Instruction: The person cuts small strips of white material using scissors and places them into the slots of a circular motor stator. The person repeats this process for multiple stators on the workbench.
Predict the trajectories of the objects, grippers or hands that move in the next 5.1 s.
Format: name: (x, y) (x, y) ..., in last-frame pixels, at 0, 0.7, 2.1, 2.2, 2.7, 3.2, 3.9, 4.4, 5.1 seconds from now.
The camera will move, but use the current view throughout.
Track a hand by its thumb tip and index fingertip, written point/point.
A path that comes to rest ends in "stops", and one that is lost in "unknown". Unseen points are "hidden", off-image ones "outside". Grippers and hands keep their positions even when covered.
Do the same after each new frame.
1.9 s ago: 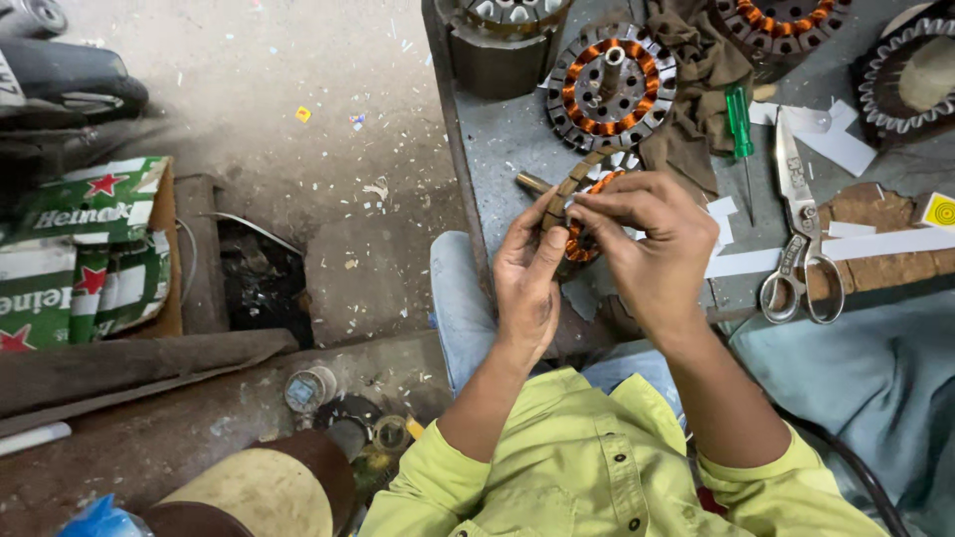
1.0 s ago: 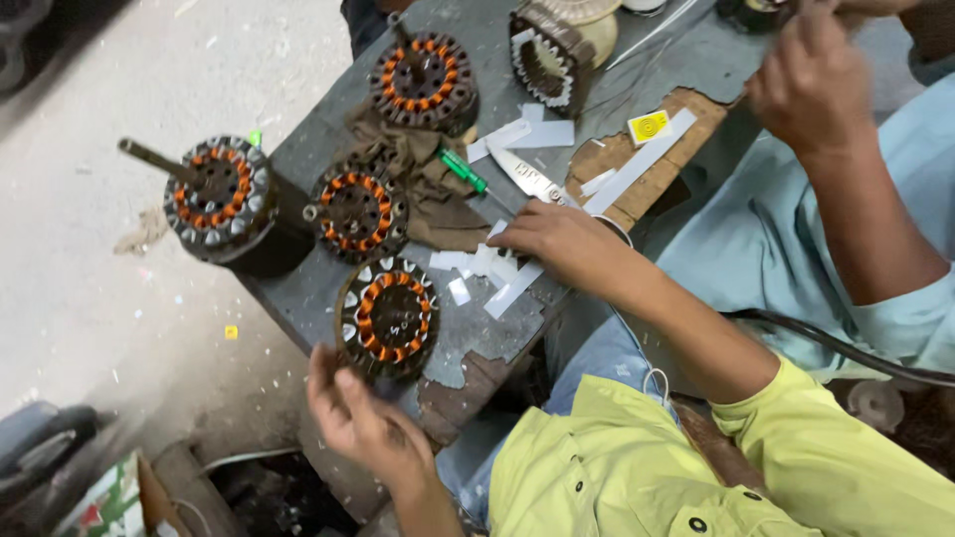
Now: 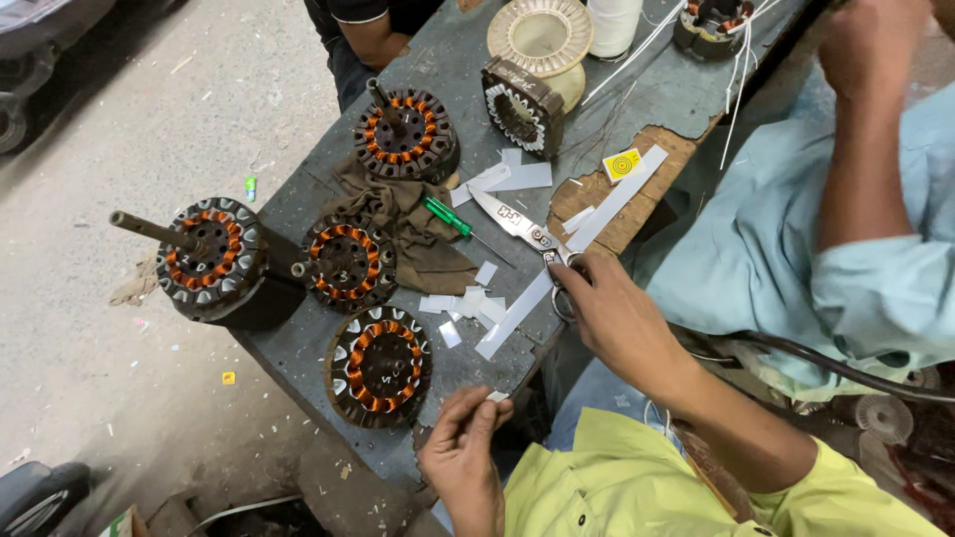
large steel scissors: (540, 239) (615, 291) (566, 283) (567, 248) (542, 233) stops
small white insulation piece: (497, 397) (519, 335) (519, 357) (528, 374) (504, 392) (512, 377) (496, 427) (511, 412) (477, 377)
left hand: (488, 406)/(482, 392) (510, 352)/(508, 331) (517, 370)/(512, 352) (522, 382)/(519, 366) (492, 389)/(496, 381) (508, 387)/(500, 373) (495, 427)/(487, 425) (415, 438)/(381, 441) (366, 404)/(352, 385)
right hand: (573, 305)/(558, 264) (608, 366)/(616, 305) (574, 360)/(572, 282) (563, 319)/(576, 241) (555, 297)/(547, 257) (530, 385)/(517, 365) (520, 434)/(498, 418) (526, 419)/(514, 400) (487, 378)/(481, 364)

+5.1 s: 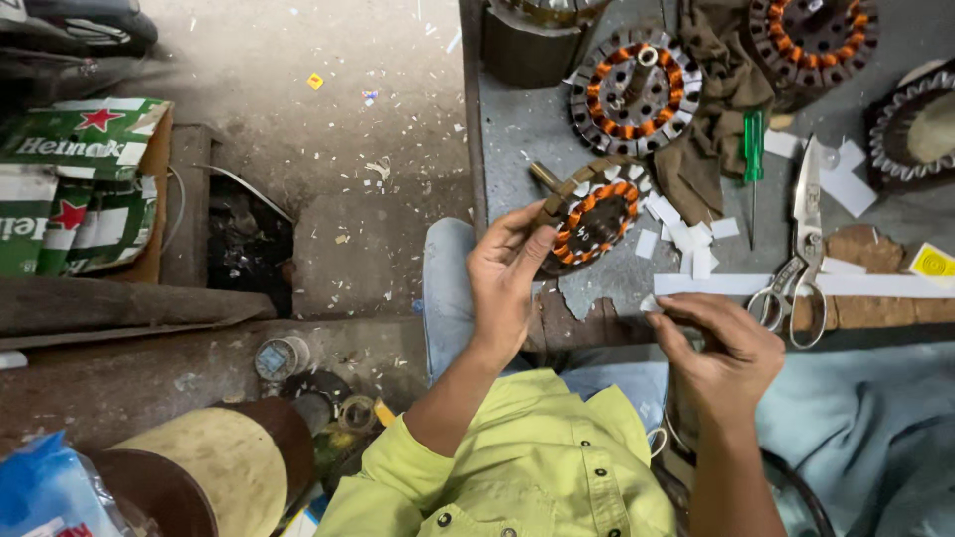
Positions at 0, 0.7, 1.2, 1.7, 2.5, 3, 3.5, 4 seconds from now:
large steel scissors: (807, 246) (807, 246) (807, 246) (807, 246) (807, 246) (807, 246) (814, 251) (806, 370)
small white insulation piece: (651, 304) (605, 250) (565, 203) (584, 216) hidden hidden hidden hidden
small white insulation piece: hidden hidden hidden hidden hidden (622, 330) (666, 356) (745, 341)
left hand: (552, 234)/(546, 207) (547, 221)/(553, 193) (527, 225)/(537, 194) (532, 229)/(537, 194) (552, 297)/(543, 272) (612, 328)/(619, 315) (653, 357)/(660, 342) (729, 343)/(736, 325)
right hand: (657, 313)/(669, 300) (577, 205)/(586, 185) (568, 223)/(579, 201) (589, 265)/(606, 223) (701, 291)/(718, 271) (761, 344)/(787, 318) (789, 313)/(841, 270) (729, 408)/(791, 376)

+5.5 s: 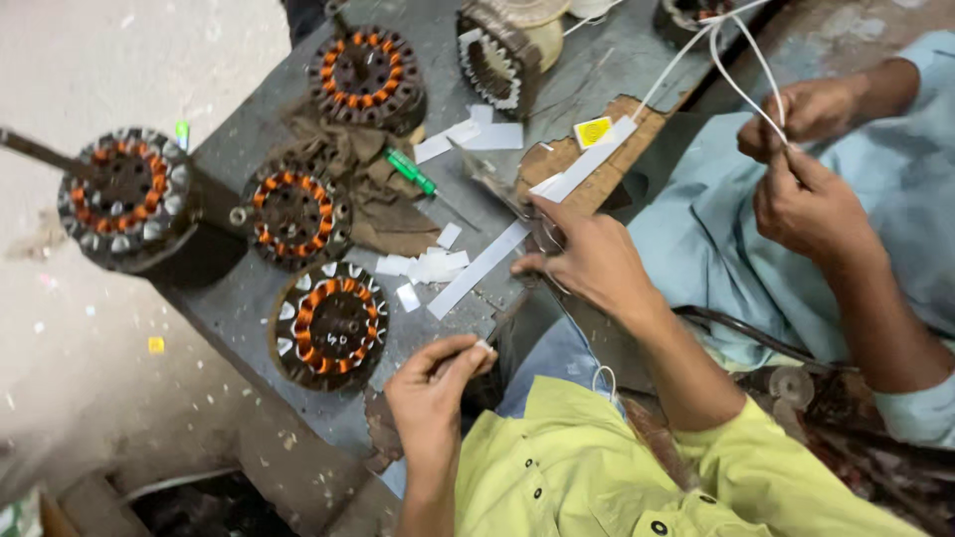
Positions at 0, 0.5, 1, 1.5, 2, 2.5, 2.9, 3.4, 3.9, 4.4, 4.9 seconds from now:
round stator with copper coils and white slot liners: (330, 324) (330, 324) (330, 324) (330, 324) (330, 324) (322, 326) (322, 328) (337, 325) (335, 302) (318, 318) (315, 325)
small white insulation piece: (485, 348) (460, 356) (467, 348) (458, 384) (450, 385) (461, 363) (447, 374) (440, 341) (301, 323) hidden hidden
left hand: (474, 349)/(471, 337) (449, 358)/(451, 347) (464, 362)/(457, 349) (455, 387)/(446, 386) (425, 403)/(421, 392) (276, 383)/(260, 362) (290, 384)/(274, 366) (297, 376)/(297, 359) (301, 354)/(295, 323) (284, 378)/(286, 346) (277, 380)/(275, 337)
right hand: (515, 274)/(536, 196) (514, 290)/(506, 246) (489, 355)/(476, 336) (479, 383)/(461, 369) (473, 393)/(459, 378) (478, 380)/(468, 366) (466, 390)/(455, 375) (456, 348)/(451, 332) (319, 324)/(306, 305) (293, 364)/(278, 341) (300, 358)/(285, 340)

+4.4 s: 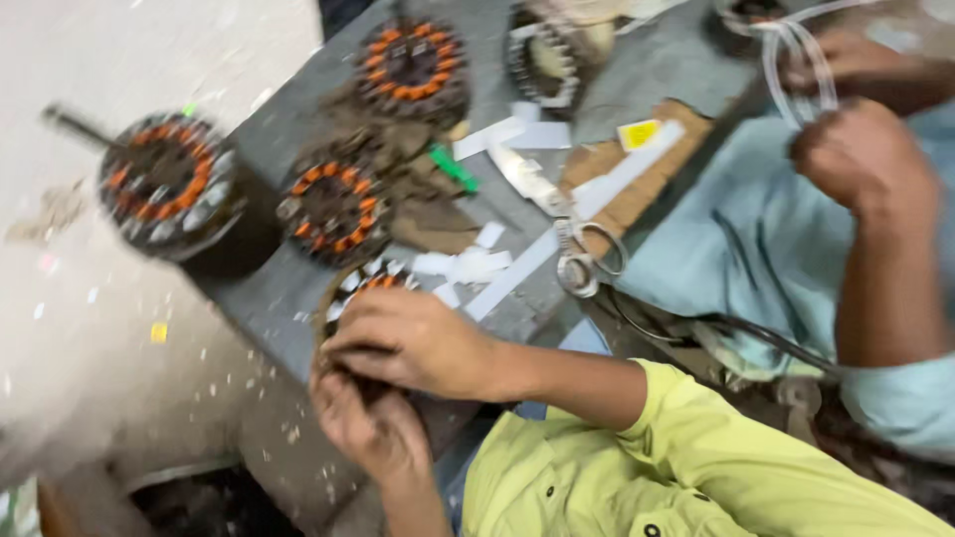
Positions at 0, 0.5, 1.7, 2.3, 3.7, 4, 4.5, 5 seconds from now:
large steel scissors: (555, 204) (555, 204) (555, 204) (555, 204) (555, 204) (555, 204) (559, 196) (623, 263)
small white insulation piece: hidden hidden hidden hidden (495, 341) (507, 349) (532, 347) (553, 309)
left hand: (333, 377)/(333, 343) (332, 379)/(324, 334) (345, 348)/(322, 342) (346, 353)/(323, 352) (492, 349)/(469, 328) (498, 353)/(493, 337) (524, 355)/(519, 342) (544, 320)/(538, 303)
right hand: (350, 364)/(337, 340) (355, 358)/(342, 340) (545, 310)/(535, 292) (568, 287)/(561, 268) (529, 339)/(522, 328) (593, 280)/(594, 250) (588, 258)/(583, 206) (626, 330)/(643, 265)

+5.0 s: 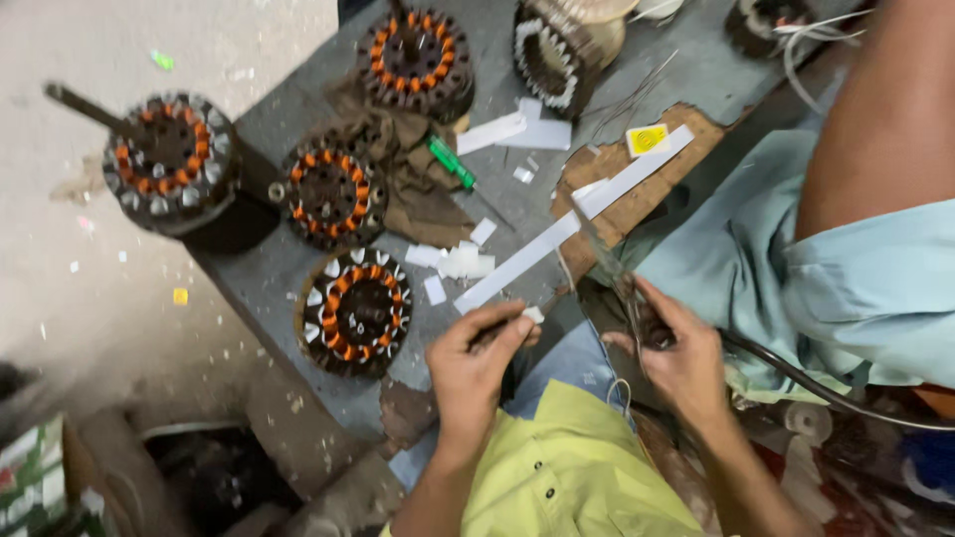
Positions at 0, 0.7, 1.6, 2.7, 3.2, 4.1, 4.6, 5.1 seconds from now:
round stator with copper coils and white slot liners: (354, 310) (354, 310) (354, 310) (354, 310) (354, 310) (350, 288) (353, 280) (357, 287)
large steel scissors: (615, 272) (569, 318) (572, 209) (545, 196) stops
small white insulation piece: (533, 315) (522, 281) (520, 334) (490, 352) (462, 385) (326, 338) (323, 325) hidden
left hand: (521, 325)/(518, 307) (525, 283)/(516, 254) (507, 337)/(507, 322) (489, 366)/(479, 349) (461, 391)/(451, 390) (334, 339)/(328, 322) (329, 332)/(327, 313) (345, 341)/(325, 323)
right hand: (611, 341)/(635, 276) (582, 421)/(564, 326) (561, 278)/(589, 198) (512, 363)/(499, 344) (501, 398)/(476, 384) (345, 335)/(326, 323) (338, 322)/(316, 304) (356, 334)/(315, 328)

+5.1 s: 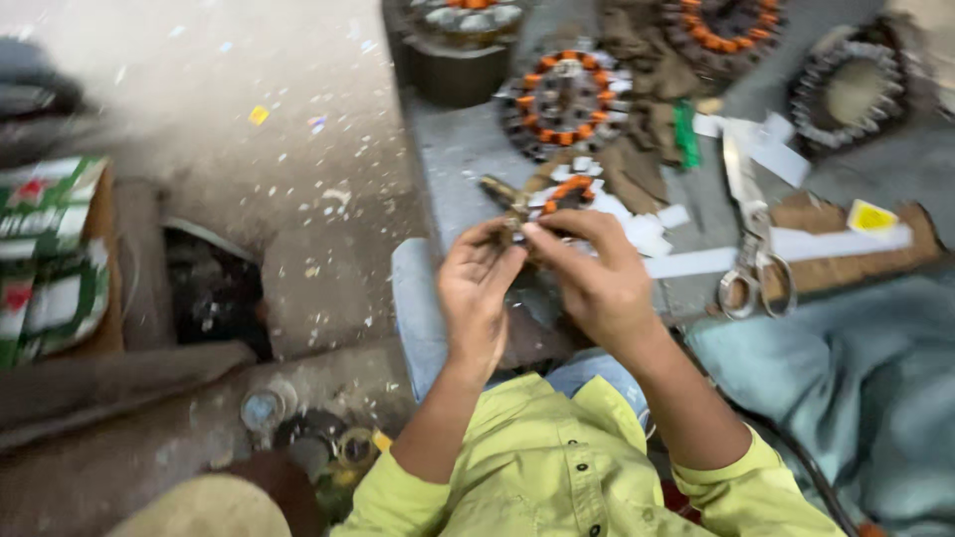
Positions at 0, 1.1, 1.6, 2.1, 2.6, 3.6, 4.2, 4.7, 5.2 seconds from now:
round stator with copper coils and white slot liners: (552, 209) (563, 231) (560, 234) (566, 235) (576, 232) stops
large steel scissors: (754, 221) (754, 221) (754, 221) (754, 221) (754, 221) (754, 221) (788, 254) (684, 357) (693, 342)
small white insulation piece: hidden hidden hidden hidden hidden (605, 336) (621, 335) (692, 312) (721, 299)
left hand: (517, 251)/(504, 225) (506, 223)/(487, 200) (497, 231)/(476, 204) (498, 238)/(478, 209) (485, 253)/(456, 228) (594, 338)/(598, 323) (620, 341)/(621, 321) (685, 315)/(684, 298) (726, 303)/(728, 268)
right hand: (551, 252)/(537, 226) (676, 230)/(673, 209) (668, 230)/(666, 209) (655, 224)/(656, 209) (698, 241)/(700, 222) (750, 316)/(773, 260) (784, 330)/(828, 279) (655, 412)/(684, 362) (656, 429)/(679, 347)

